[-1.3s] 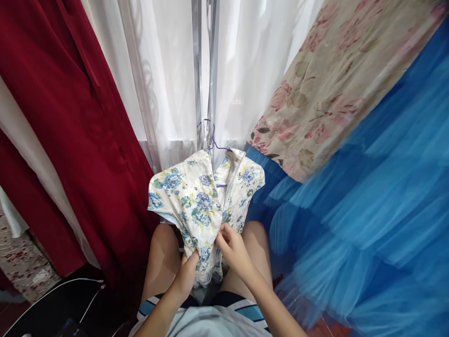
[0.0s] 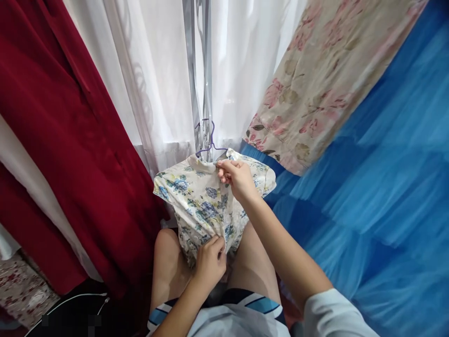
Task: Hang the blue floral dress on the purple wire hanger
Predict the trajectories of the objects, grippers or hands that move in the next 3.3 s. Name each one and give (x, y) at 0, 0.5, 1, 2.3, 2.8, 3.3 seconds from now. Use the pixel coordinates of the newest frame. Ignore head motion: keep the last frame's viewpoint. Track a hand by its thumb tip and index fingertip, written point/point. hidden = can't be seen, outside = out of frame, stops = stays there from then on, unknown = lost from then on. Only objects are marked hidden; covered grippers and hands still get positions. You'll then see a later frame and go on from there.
blue floral dress: (210, 206) (220, 204) (219, 196) (244, 255) (227, 243) (208, 238)
left hand: (222, 253)/(226, 256) (222, 174)/(222, 171) (150, 172)/(153, 175) (208, 251)/(201, 254) (169, 223)/(170, 224) (162, 190)/(164, 188)
right hand: (218, 164)/(219, 171) (224, 172)/(225, 180) (227, 193)/(230, 198) (269, 245)/(260, 238) (263, 223)/(263, 220) (237, 234)/(230, 230)

